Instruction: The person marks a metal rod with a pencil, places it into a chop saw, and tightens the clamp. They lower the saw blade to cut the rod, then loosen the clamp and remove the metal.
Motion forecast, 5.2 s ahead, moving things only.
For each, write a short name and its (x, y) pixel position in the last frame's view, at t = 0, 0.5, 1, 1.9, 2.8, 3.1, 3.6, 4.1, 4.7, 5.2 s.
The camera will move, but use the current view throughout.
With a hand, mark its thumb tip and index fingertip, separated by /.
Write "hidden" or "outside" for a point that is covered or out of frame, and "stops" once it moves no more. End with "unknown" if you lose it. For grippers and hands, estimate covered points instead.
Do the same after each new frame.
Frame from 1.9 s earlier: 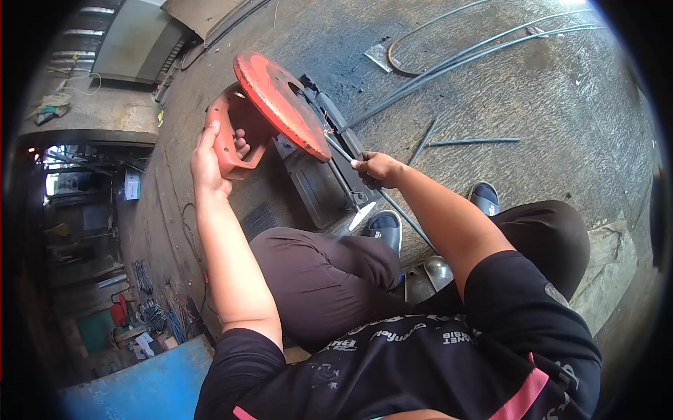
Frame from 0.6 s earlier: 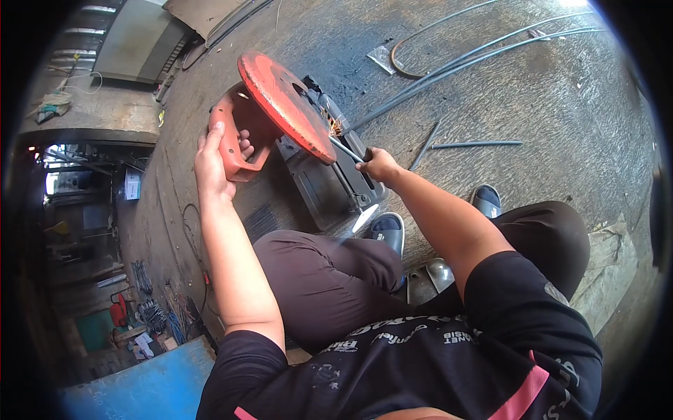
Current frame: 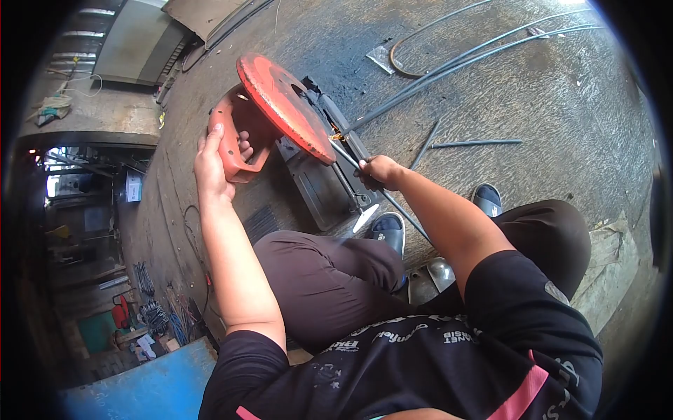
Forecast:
short steel rod: (383, 191) (384, 182) (349, 127) (226, 219) (186, 246) (202, 221) (232, 220) (238, 225) stops
red chop saw: (290, 127) (289, 126) (296, 108) stops
left hand: (218, 125)/(226, 125) (215, 126)/(223, 125) (234, 109)/(225, 88) (125, 232)/(149, 222) (152, 246)/(158, 245) (180, 226)/(185, 226) (221, 223)/(225, 230) (226, 230)/(229, 238) (228, 231)/(225, 238) (221, 231)/(219, 239)
right hand: (359, 163)/(356, 176) (363, 158)/(364, 168) (340, 89)/(333, 113) (287, 230)/(300, 212) (194, 254)/(196, 243) (217, 214)/(218, 212) (242, 209)/(243, 209) (244, 216)/(245, 215) (250, 210)/(251, 210) (250, 212)/(251, 212)

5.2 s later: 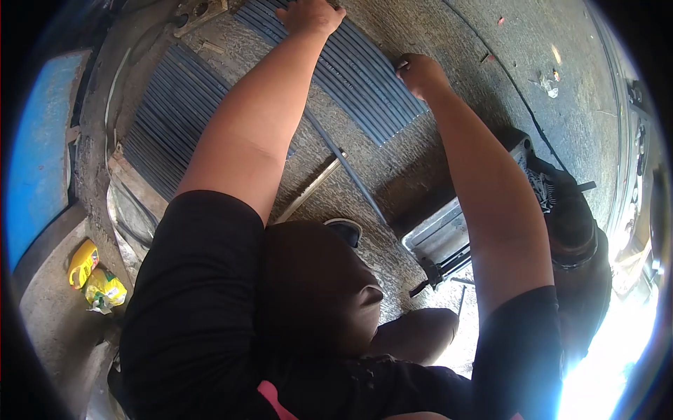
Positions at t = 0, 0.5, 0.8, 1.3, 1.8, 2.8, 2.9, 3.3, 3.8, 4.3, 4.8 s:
short steel rod: (370, 42) (366, 39) (364, 37) (362, 34) (351, 26) stops
small whitish scrap: (403, 65) (402, 67) (401, 66) (400, 66) (353, 101) (236, 237) (230, 240) (232, 236) (234, 237) (236, 238) (240, 240)
left hand: (345, 5)/outside (338, 8)/outside (337, 7)/outside (337, 6)/outside (324, 51)/(316, 52) (215, 241)/(215, 235) (209, 246)/(208, 242) (207, 242)/(206, 240) (210, 238)/(210, 238) (212, 235)/(213, 237) (215, 230)/(214, 231)
right hand: (403, 72)/(398, 68) (399, 70)/(396, 65) (399, 70)/(395, 65) (399, 69)/(395, 64) (345, 103)/(350, 101) (234, 243)/(229, 232) (229, 246)/(223, 235) (229, 243)/(227, 230) (230, 244)/(227, 230) (234, 246)/(230, 232) (236, 248)/(234, 233)

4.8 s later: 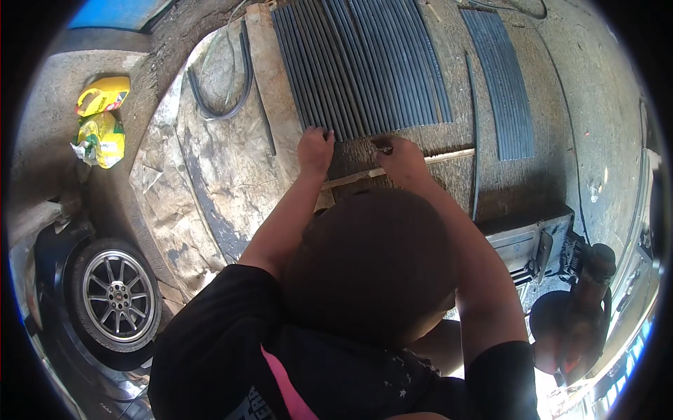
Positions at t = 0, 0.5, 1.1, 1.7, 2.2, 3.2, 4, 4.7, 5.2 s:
small whitish scrap: (385, 149) (392, 152) (393, 152) (391, 149) (395, 135) (405, 139) (408, 141) stops
left hand: (331, 132)/(324, 135) (343, 130)/(335, 133) (357, 128)/(349, 128) (355, 127)/(347, 128) (368, 125)/(360, 126) (378, 126)/(371, 127) (391, 126)/(386, 125) (401, 121)/(395, 120) (396, 122)/(390, 121)
right hand: (378, 153)/(378, 140) (385, 156)/(386, 143) (386, 156)/(389, 143) (384, 155)/(386, 141) (387, 142)/(388, 130) (398, 145)/(399, 134) unknown

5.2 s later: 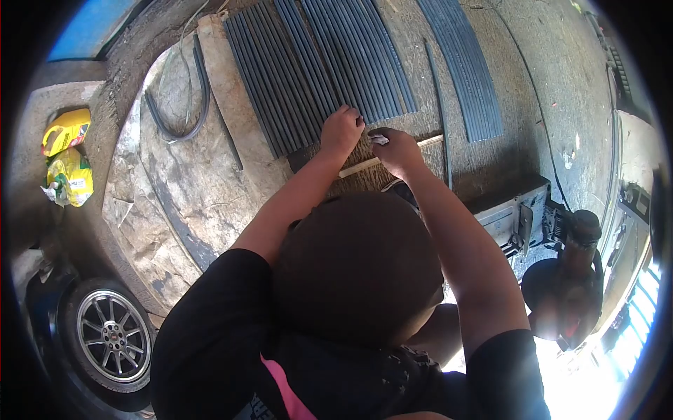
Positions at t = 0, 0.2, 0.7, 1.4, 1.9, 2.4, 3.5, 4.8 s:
small whitish scrap: (380, 140) (379, 139) (380, 140) (383, 143) (388, 144) (419, 147) (427, 154) (425, 156)
left hand: (361, 119)/(354, 118) (359, 120)/(353, 120) (373, 117)/(366, 116) (377, 113)/(370, 113) (383, 115)/(375, 114) (392, 113)/(386, 111) (404, 111)/(397, 109) (423, 110)/(418, 107)
right hand: (374, 146)/(374, 134) (375, 146)/(373, 133) (376, 146)/(375, 136) (377, 148)/(377, 139) (384, 149)/(382, 141) (413, 152)/(411, 142) (423, 158)/(418, 148) (420, 162)/(417, 151)

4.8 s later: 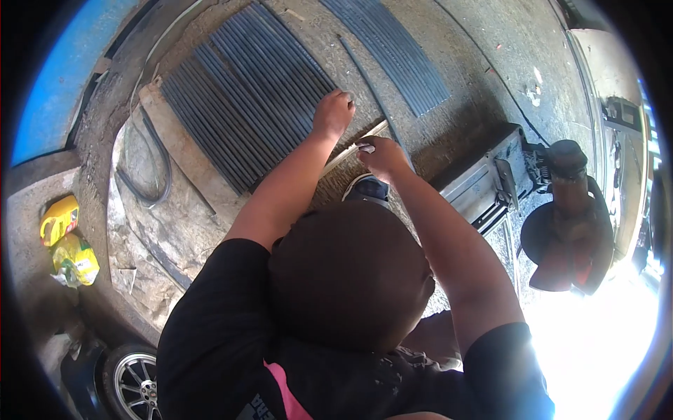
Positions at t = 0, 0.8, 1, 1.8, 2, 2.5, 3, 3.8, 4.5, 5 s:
left hand: (353, 104)/(348, 103) (401, 140)/(398, 137) (400, 142)/(398, 139) (395, 136)/(392, 134) (389, 136)/(385, 134) (385, 137)/(382, 135) (382, 136)/(377, 134) (381, 138)/(379, 135) (370, 141)/(364, 140) (370, 143)/(365, 141)
right hand: (362, 155)/(357, 146) (424, 109)/(421, 110) (424, 106)/(421, 106) (432, 105)/(430, 106) (433, 106)/(431, 106) (435, 102)/(435, 101) (435, 104)/(435, 101) (438, 99)/(441, 97) (443, 94)/(445, 94) (444, 89)/(450, 87)

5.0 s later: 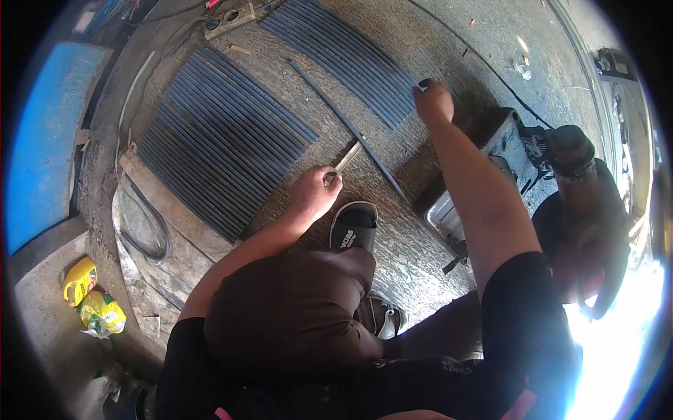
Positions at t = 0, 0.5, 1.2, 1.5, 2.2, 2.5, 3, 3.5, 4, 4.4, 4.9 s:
small whitish scrap: hidden hidden hidden hidden hidden hidden (518, 248) (533, 267) hidden hidden hidden
left hand: (340, 178)/(335, 176) (341, 187)/(337, 185) (328, 199)/(327, 189) (330, 192)/(327, 186) (361, 175)/(363, 178) (416, 176)/(411, 169) (516, 271)/(504, 254) (531, 285)/(524, 270) (511, 329)/(519, 306) (512, 324)/(521, 306) (496, 331)/(508, 304)
right hand: (416, 90)/(423, 85) (376, 154)/(376, 148) (382, 159)/(387, 151) (377, 172)/(384, 163) (457, 208)/(457, 196) (473, 222)/(472, 211) (525, 241)/(513, 231) (535, 265)/(528, 251) (528, 314)/(522, 313) (527, 329)/(525, 321) (490, 296)/(483, 288)

